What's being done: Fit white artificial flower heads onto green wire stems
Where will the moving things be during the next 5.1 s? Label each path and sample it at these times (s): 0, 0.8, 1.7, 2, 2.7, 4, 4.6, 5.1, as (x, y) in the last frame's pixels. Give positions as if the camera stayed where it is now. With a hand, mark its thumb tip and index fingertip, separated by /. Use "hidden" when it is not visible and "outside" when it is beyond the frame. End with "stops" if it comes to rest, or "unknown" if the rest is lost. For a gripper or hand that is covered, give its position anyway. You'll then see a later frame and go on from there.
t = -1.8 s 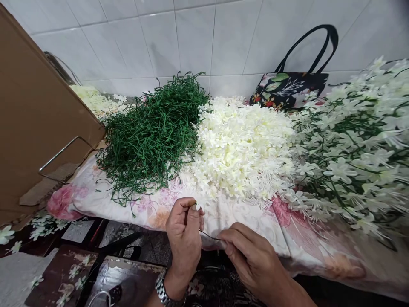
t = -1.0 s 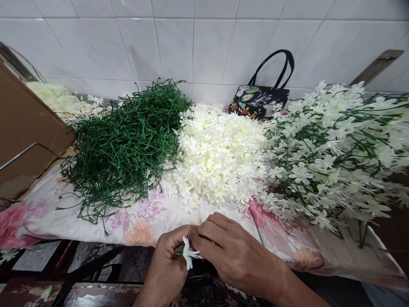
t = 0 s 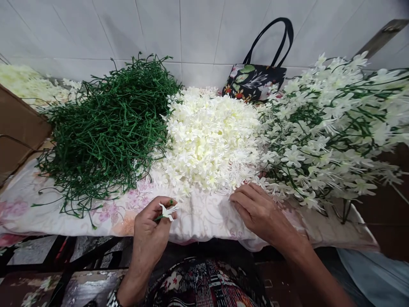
green wire stem with white flower: (164, 214) (169, 212) (161, 215) (159, 218) (177, 237) (176, 239) (176, 242) (176, 247)
white artificial flower head: hidden hidden (173, 208) (181, 211) (191, 219) (190, 223) (198, 228) (196, 232)
left hand: (172, 215)/(175, 209) (165, 211)/(178, 200) (172, 216)/(171, 210) (182, 214)/(171, 216) (190, 224)/(184, 232) (188, 230)/(187, 228) (182, 230)/(189, 230) (182, 233)/(194, 231)
right hand: (238, 199)/(233, 206) (235, 203)/(230, 210) (234, 204)/(228, 209) (234, 206)/(231, 212) (201, 216)/(198, 225) (197, 225)/(192, 235) (203, 222)/(201, 230) (205, 228)/(199, 238)

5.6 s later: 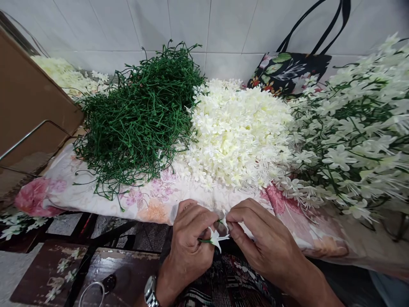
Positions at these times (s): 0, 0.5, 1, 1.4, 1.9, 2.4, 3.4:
green wire stem with white flower: (210, 238) (211, 238) (214, 237) (216, 237) (217, 237) (205, 241) (216, 231)
white artificial flower head: (224, 221) (225, 219) (223, 216) (223, 215) (222, 214) (222, 221) (226, 212)
left hand: (203, 231)/(225, 230) (210, 221)/(225, 223) (210, 216)/(222, 219) (212, 216)/(222, 222) (214, 214)/(222, 224) (211, 219)/(218, 228) (217, 211)/(225, 220)
right hand: (234, 221)/(229, 230) (234, 218)/(229, 227) (230, 215)/(226, 221) (230, 214)/(226, 219) (228, 214)/(225, 220) (232, 224)/(227, 229) (234, 213)/(228, 219)

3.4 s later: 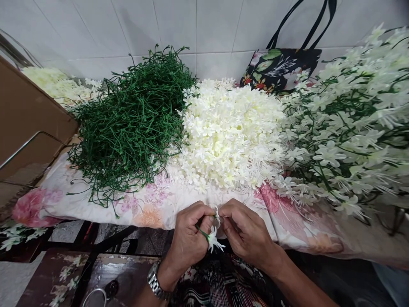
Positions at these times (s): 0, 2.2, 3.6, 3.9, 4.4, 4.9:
green wire stem: hidden hidden hidden hidden (153, 195) (208, 240)
left hand: (209, 215)/(217, 223) (180, 207)/(183, 204) (147, 212)/(160, 210) (150, 198)/(153, 205) (149, 198)/(155, 201) (208, 220)/(211, 224)
right hand: (225, 216)/(219, 223) (269, 198)/(259, 202) unknown

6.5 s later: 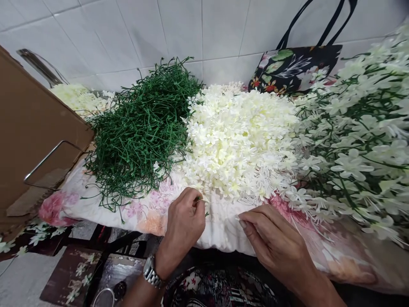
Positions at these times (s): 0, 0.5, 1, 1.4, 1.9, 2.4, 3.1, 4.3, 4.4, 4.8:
green wire stem: (203, 206) (207, 225) (210, 230) (212, 240) (213, 239) (212, 239) (209, 241) (220, 247) (220, 246) (219, 239)
white artificial flower head: (207, 200) (217, 217) (218, 221) (222, 231) (223, 235) (224, 234) (227, 237) (224, 230) (224, 228) (221, 225)
left hand: (198, 201)/(202, 208) (213, 224)/(211, 225) (220, 228)/(214, 227) (217, 231)/(221, 234) (222, 230)/(221, 233) (220, 231)/(219, 233) (216, 231)/(222, 235) (217, 230)/(222, 238) (217, 230)/(222, 239) (216, 227)/(220, 240)
right hand: (246, 221)/(239, 223) (231, 217)/(224, 224) (231, 223)/(222, 230) (233, 226)/(226, 234) (231, 233)/(227, 240) (228, 237)/(221, 229) (231, 236)/(226, 235) (234, 232)/(226, 238) (233, 232)/(226, 236) (230, 228)/(224, 233)

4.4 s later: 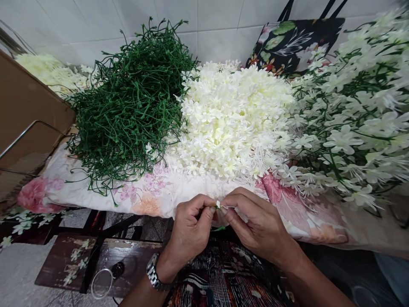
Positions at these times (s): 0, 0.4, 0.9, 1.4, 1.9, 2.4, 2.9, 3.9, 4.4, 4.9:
green wire stem: (215, 221) (213, 215) (213, 212) (214, 215) (216, 215) (218, 215) (205, 214) (199, 199) (201, 159) (195, 163)
white artificial flower head: (219, 205) (216, 202) (214, 200) (221, 205) (219, 202) (218, 202) (208, 199) (187, 202) (202, 151) (197, 155)
left hand: (212, 207)/(217, 214) (211, 205)/(215, 216) (210, 204)/(213, 213) (211, 206)/(217, 214) (210, 205)/(218, 215) (210, 205)/(214, 216) (200, 202)/(206, 201) (210, 194)/(206, 201) (215, 151)/(218, 148) (214, 152)/(215, 156)
right hand: (228, 206)/(221, 211) (225, 204)/(219, 209) (222, 204)/(214, 204) (229, 207)/(217, 202) (226, 203)/(221, 209) (223, 203)/(220, 210) (226, 221)/(224, 212) (268, 192)/(259, 199) (262, 189)/(252, 186) (270, 188)/(263, 185)

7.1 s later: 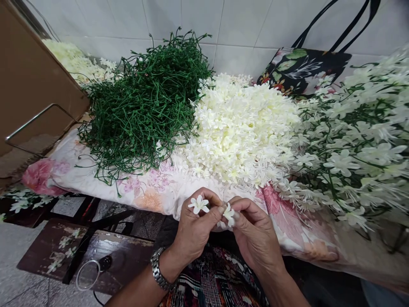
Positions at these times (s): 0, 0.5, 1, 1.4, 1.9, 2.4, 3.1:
green wire stem: (201, 212) (200, 217) (198, 216) (201, 210) (200, 211) (208, 215) (214, 213)
white artificial flower head: (199, 205) (195, 210) (194, 208) (194, 211) (186, 209) (192, 220) (201, 215)
white artificial flower head: (228, 214) (224, 212) (225, 212) (234, 207) (236, 214) (227, 216) (226, 212)
left hand: (228, 206)/(222, 209) (218, 208)/(221, 209) (218, 208)/(221, 212) (213, 205)/(223, 201) (213, 211)/(213, 214) (213, 212)/(221, 220) (213, 210)/(221, 220)
right hand: (233, 213)/(233, 213) (229, 214)/(226, 214) (227, 211)/(221, 206) (236, 208)/(233, 208) (237, 214)/(233, 215) (235, 216)/(222, 216) (233, 209)/(224, 216)

